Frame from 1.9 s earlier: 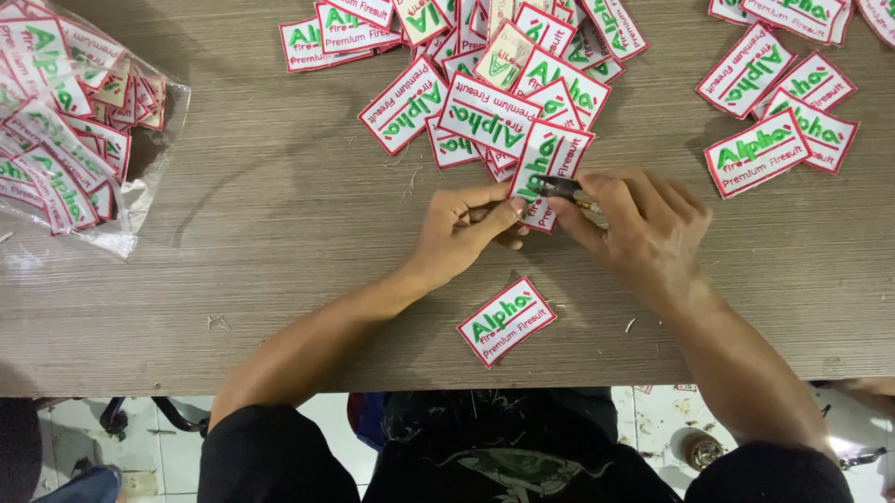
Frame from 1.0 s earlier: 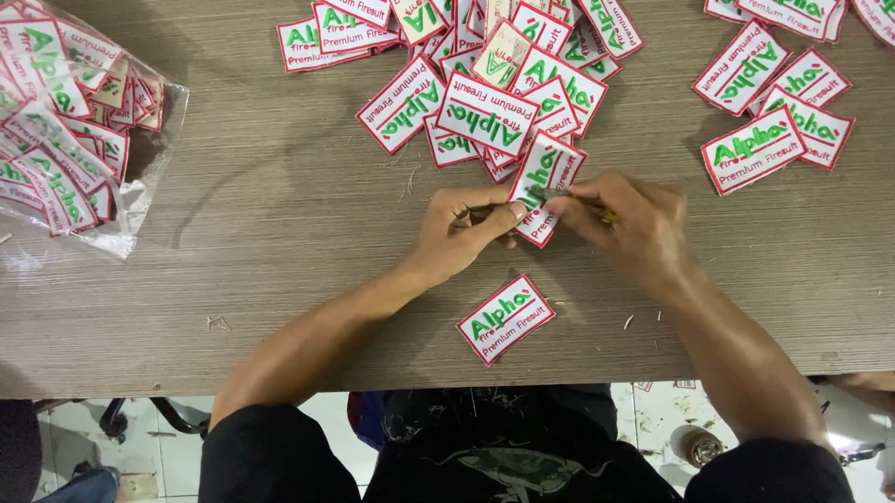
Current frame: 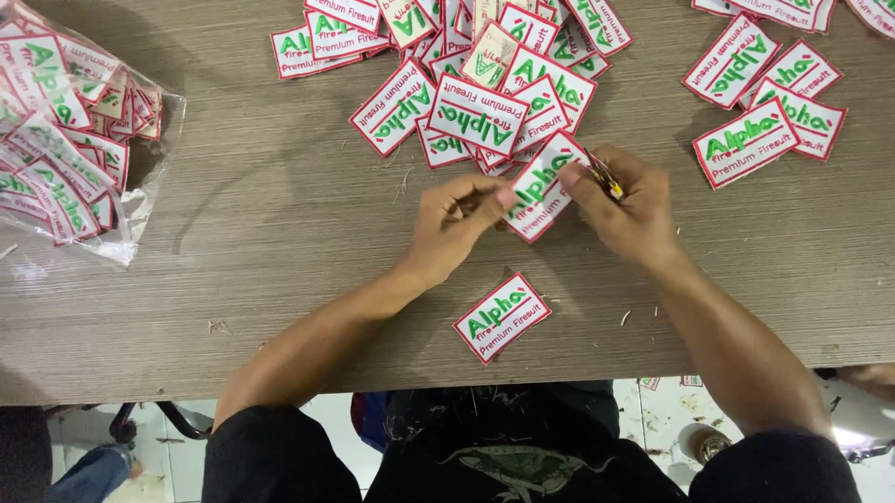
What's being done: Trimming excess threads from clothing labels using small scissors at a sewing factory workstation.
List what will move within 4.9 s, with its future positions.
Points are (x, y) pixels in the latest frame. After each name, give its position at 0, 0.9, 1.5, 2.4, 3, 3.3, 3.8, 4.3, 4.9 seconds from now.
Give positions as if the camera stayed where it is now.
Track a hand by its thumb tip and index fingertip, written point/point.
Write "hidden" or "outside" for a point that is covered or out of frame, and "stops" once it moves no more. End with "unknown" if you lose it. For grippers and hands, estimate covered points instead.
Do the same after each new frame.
white Alpha label with red border: (547, 187) (544, 167) (533, 172) (556, 219) (540, 230) (538, 231) (541, 237) (532, 228) (516, 222)
yellow-handled thread snips: (604, 179) (615, 174) (602, 184) (625, 129) (555, 211) (554, 212) (555, 214) (577, 206) (572, 179)
left hand: (513, 197)/(518, 186) (474, 160)/(488, 146) (481, 173)/(484, 170) (517, 205)/(525, 193) (519, 206)/(517, 201) (520, 206)/(518, 200) (520, 208)/(518, 209) (471, 160)/(487, 154) (494, 197)/(498, 187)
right hand: (565, 167)/(575, 193) (568, 157)/(566, 185) (556, 174)/(557, 198) (634, 135)/(606, 141) (543, 207)/(547, 223) (542, 201)/(550, 224) (542, 203)/(554, 227) (551, 201)/(550, 210) (583, 179)/(553, 198)

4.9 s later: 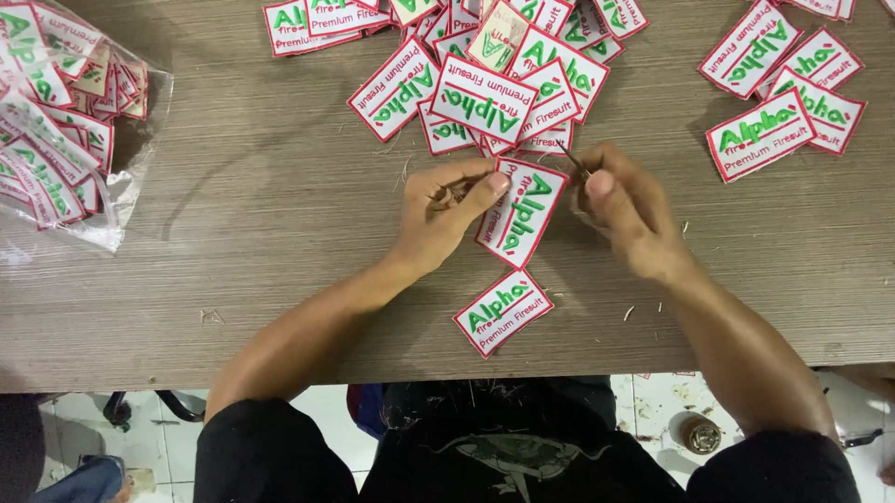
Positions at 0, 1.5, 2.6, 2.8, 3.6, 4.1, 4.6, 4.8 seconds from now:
white Alpha label with red border: (522, 212) (514, 208) (519, 209) (514, 206) (513, 205) (505, 199) (507, 200) (513, 202)
yellow-handled thread snips: (582, 169) (593, 182) (604, 170) (567, 173) (561, 179) (563, 179) (569, 177) (594, 174)
left hand: (500, 186)/(504, 175) (500, 178)/(507, 173) (515, 194)/(514, 169) (514, 190)/(514, 180) (512, 188)/(515, 169) (510, 181)/(509, 157) stops
right hand: (594, 169)/(561, 188) (589, 181)/(601, 207) (579, 188)/(599, 161) (555, 184)/(574, 148) (551, 181)/(573, 170) (547, 184)/(564, 161) (551, 178)/(569, 160) (552, 195)/(587, 158)

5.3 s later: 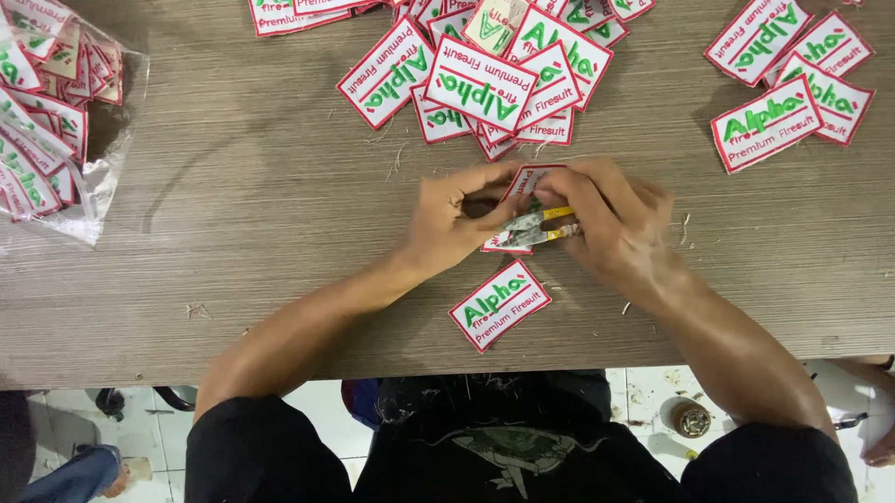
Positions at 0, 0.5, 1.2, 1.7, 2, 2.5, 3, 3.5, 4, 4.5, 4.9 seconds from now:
white Alpha label with red border: (522, 208) (517, 192) (524, 192) (568, 148) (573, 145) (541, 167) (571, 146) (563, 158) (510, 163) (511, 204) (502, 209)
yellow-handled thread snips: (540, 228) (613, 181) (603, 191) (660, 154) (669, 148) (624, 169) (667, 151) (656, 150) (600, 180) (612, 184) (576, 173)
left hand: (526, 201)/(528, 163) (507, 170)/(513, 151) (536, 212)/(523, 148) (501, 168)/(511, 175) (488, 160)/(485, 107) (460, 139)/(493, 108) (526, 200)/(528, 200) (483, 162)/(509, 133) (502, 165)/(488, 153) (520, 191)/(522, 157) (520, 191)/(518, 170)
right hand: (550, 201)/(546, 183) (573, 173)/(583, 143) (550, 169)/(556, 178) (618, 124)/(600, 140) (628, 118)/(611, 130) (585, 145)/(576, 160) (624, 125)/(604, 139) (613, 129)/(599, 142) (537, 191)/(562, 194) (558, 165)/(557, 172) (576, 171)/(556, 170)

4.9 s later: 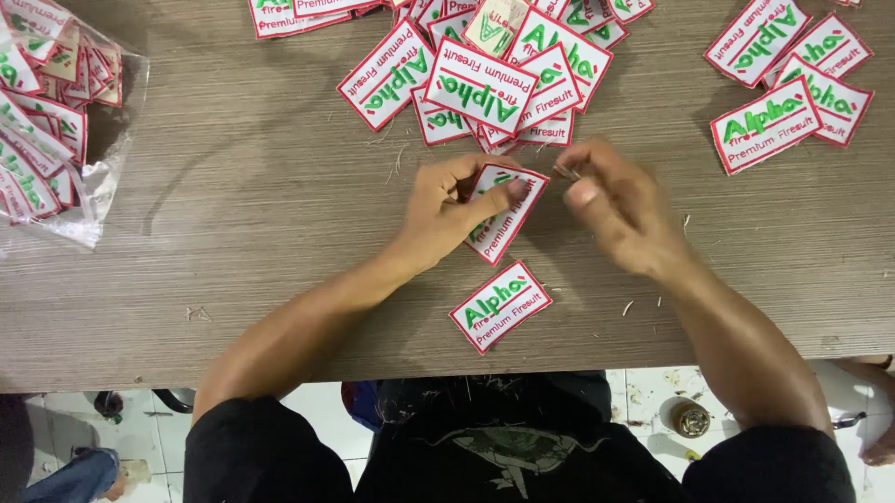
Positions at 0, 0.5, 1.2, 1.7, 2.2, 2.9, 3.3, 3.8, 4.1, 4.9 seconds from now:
white Alpha label with red border: (502, 211) (496, 206) (497, 207) (499, 212) (500, 213) (510, 217) (514, 228) (507, 214) (504, 215) (514, 221)
yellow-handled thread snips: (576, 175) (582, 177) (584, 178) (568, 187) (569, 185) (581, 186) (580, 199) (581, 185) (573, 188) (585, 177)
left hand: (521, 193)/(518, 171) (514, 186)/(511, 172) (513, 185)/(512, 172) (523, 189)/(520, 173) (522, 193)/(518, 177) (512, 190)/(523, 199) (512, 200)/(500, 238) (504, 178)/(498, 212) (506, 178)/(497, 212) (513, 190)/(505, 227)
right hand: (576, 173)/(556, 172) (568, 173)/(580, 192) (571, 167)/(583, 199) (554, 180)/(571, 205) (556, 178)/(571, 205) (525, 228)/(560, 168) (524, 200)/(533, 181) (553, 193)/(584, 176) (548, 187)/(578, 177) (548, 202)/(574, 172)

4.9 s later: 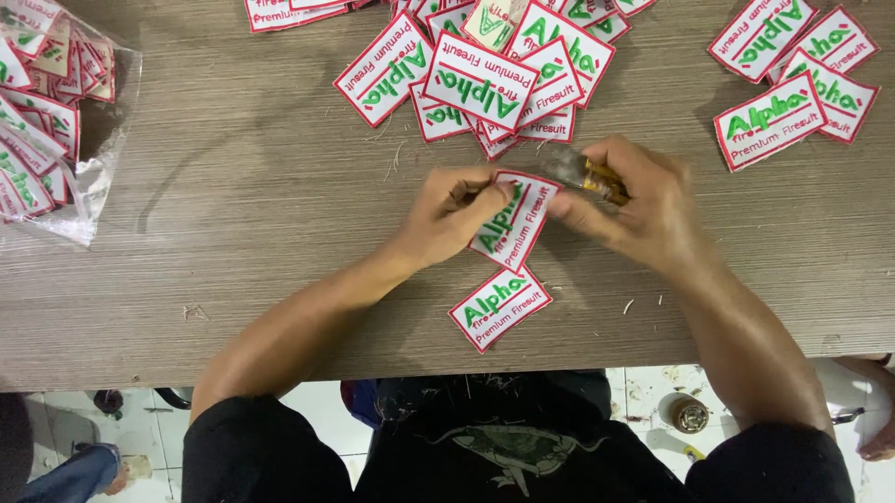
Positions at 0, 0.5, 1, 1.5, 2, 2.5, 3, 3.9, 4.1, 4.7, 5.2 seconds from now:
white Alpha label with red border: (515, 219) (517, 223) (511, 214) (509, 214) (554, 174) (560, 167) (564, 178) (564, 161) (558, 167) (547, 186) (546, 188)
yellow-handled thread snips: (587, 175) (590, 191) (552, 183) (565, 192) (644, 142) (651, 135) (639, 127) (651, 126) (643, 129) (625, 148) (651, 131)
left hand: (514, 188)/(505, 225) (513, 195)/(510, 225) (515, 181)/(526, 183) (513, 180)/(523, 177) (540, 256)/(535, 247) (541, 251)/(535, 242) (503, 183)/(533, 162) (473, 152)/(497, 182) (498, 170)/(494, 103) (517, 198)/(549, 194) (518, 198)/(545, 196)
right hand: (550, 200)/(576, 170) (546, 189)/(555, 187) (544, 183)/(547, 199) (533, 193)/(547, 189) (614, 128)/(605, 156) (626, 121)/(615, 147) (611, 119)/(606, 162) (627, 116)/(614, 156) (616, 120)/(607, 160) (595, 136)/(597, 163) (628, 122)/(606, 146)

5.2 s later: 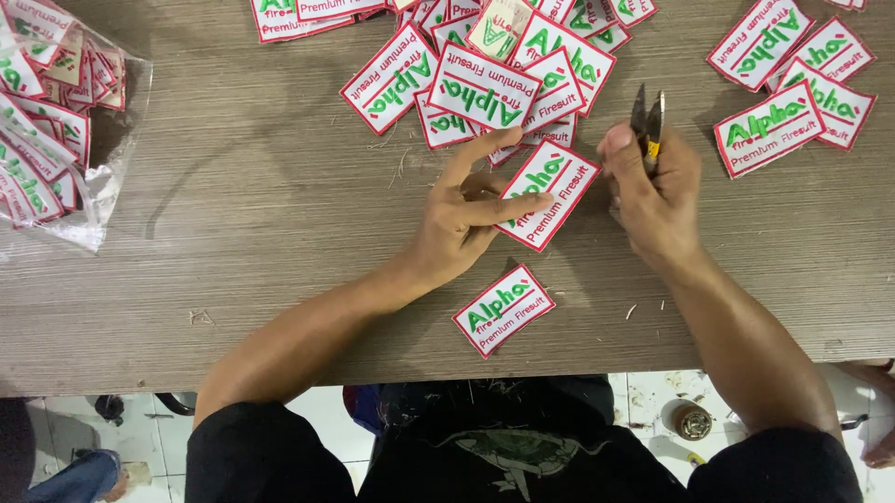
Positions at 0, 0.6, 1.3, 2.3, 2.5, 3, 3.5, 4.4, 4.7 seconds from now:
white Alpha label with red border: (547, 194) (531, 227) (545, 179) (544, 178) (545, 193) (542, 180) (542, 188) (539, 170) (540, 171)
yellow-handled thread snips: (649, 138) (601, 183) (567, 173) (562, 175) (561, 177) (564, 178) (564, 181) (645, 163) (645, 169)
left hand: (519, 204)/(547, 202) (523, 204)/(532, 180) (508, 173)/(513, 159) (513, 173)/(520, 159) (515, 182)/(522, 168) (510, 173)/(514, 161) (515, 180)/(520, 168) (499, 156)/(509, 151) (496, 156)/(507, 151)
right hand: (627, 130)/(605, 153) (553, 194)/(575, 185) (553, 180)/(576, 167) (547, 179)/(569, 170) (545, 179)/(564, 170) (545, 187)/(571, 172) (546, 188)/(566, 181) (620, 138)/(597, 152) (627, 144)/(603, 157)

